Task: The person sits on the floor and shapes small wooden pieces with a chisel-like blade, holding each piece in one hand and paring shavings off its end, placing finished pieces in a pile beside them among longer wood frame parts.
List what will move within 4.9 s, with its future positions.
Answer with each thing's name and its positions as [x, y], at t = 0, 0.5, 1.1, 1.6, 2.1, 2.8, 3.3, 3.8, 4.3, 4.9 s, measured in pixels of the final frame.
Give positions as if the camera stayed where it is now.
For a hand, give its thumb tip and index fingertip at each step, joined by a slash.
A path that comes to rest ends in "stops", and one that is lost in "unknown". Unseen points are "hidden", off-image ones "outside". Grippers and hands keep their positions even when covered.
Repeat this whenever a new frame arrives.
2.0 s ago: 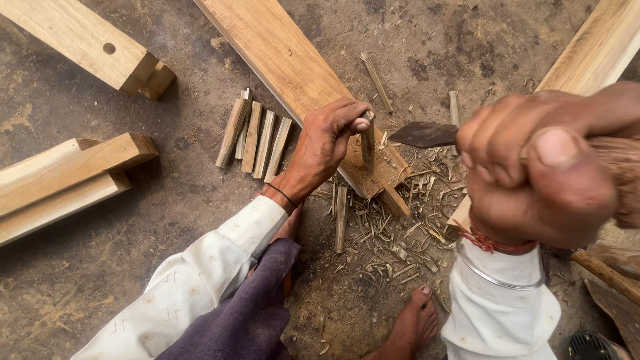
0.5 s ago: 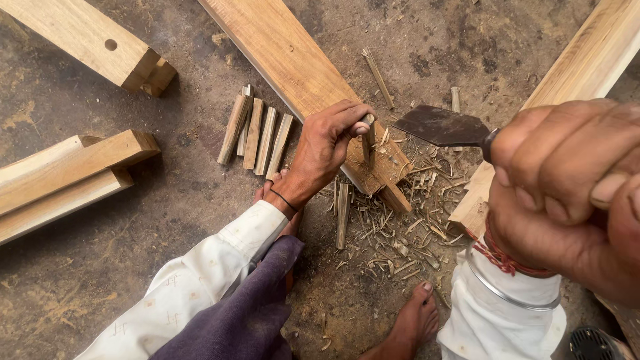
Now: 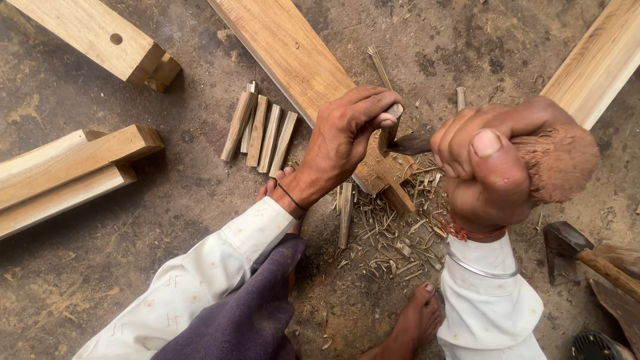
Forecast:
wooden-handled chisel: [470, 152] [424, 163] [453, 138] [427, 139] [435, 134] [485, 143] [493, 140] [441, 143] [412, 145] [431, 134]
small wooden peg: [390, 128] [357, 120] [369, 133] [367, 134] [365, 132] [367, 139] [367, 139] [368, 139] [366, 136] [362, 131]
left hand: [389, 119]/[396, 100] [348, 95]/[358, 91] [365, 117]/[374, 103] [359, 117]/[370, 103] [359, 116]/[364, 102] [362, 124]/[370, 108] [360, 123]/[368, 109] [361, 122]/[368, 109] [360, 119]/[364, 104] [355, 110]/[360, 98]
right hand: [488, 134]/[489, 137] [452, 151]/[451, 157] [445, 135]/[448, 142] [432, 92]/[436, 111] [447, 99]/[449, 113] [553, 138]/[538, 163] [453, 148]/[490, 156] [433, 144]/[439, 153] [402, 118]/[406, 129] [441, 97]/[443, 116]

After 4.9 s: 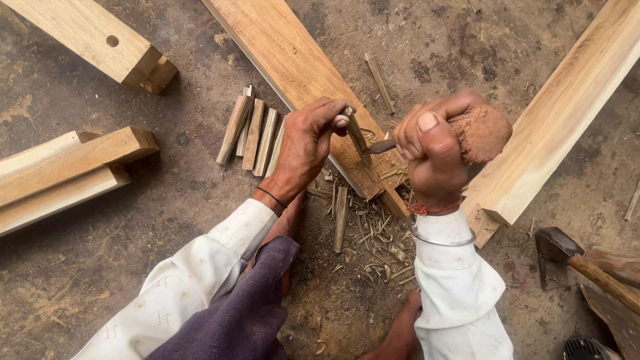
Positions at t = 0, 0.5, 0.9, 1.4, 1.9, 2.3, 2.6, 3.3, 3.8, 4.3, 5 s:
wooden-handled chisel: [425, 140] [414, 154] [412, 147] [413, 151] [426, 144] [414, 147] [417, 154] [418, 154] [431, 125] [478, 134] [444, 130]
right hand: [435, 104]/[437, 122] [411, 130]/[415, 142] [414, 115]/[429, 112] [407, 116]/[413, 128] [428, 115]/[433, 130] [402, 118]/[422, 121] [425, 142]/[430, 149] [417, 131]/[421, 139] [449, 109]/[447, 125] [458, 134]/[476, 148] [453, 123]/[454, 137]

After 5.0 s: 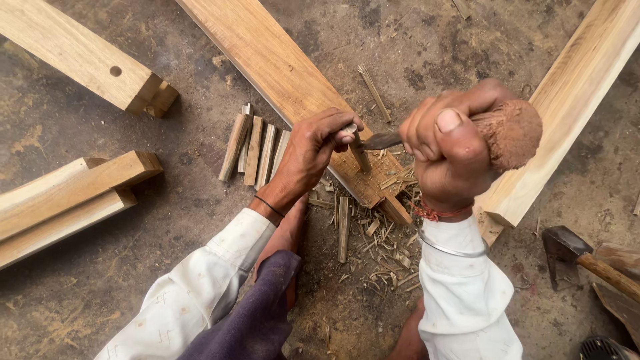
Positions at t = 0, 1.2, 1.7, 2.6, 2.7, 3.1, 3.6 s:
wooden-handled chisel: [440, 138] [481, 150] [492, 146] [487, 140] [422, 139] [482, 146] [469, 154]
right hand: [449, 130]/[451, 144] [474, 150]/[497, 160] [509, 156]/[511, 164] [494, 122]/[497, 150] [436, 110]/[443, 125] [525, 130]/[514, 167] [490, 140]/[488, 162]

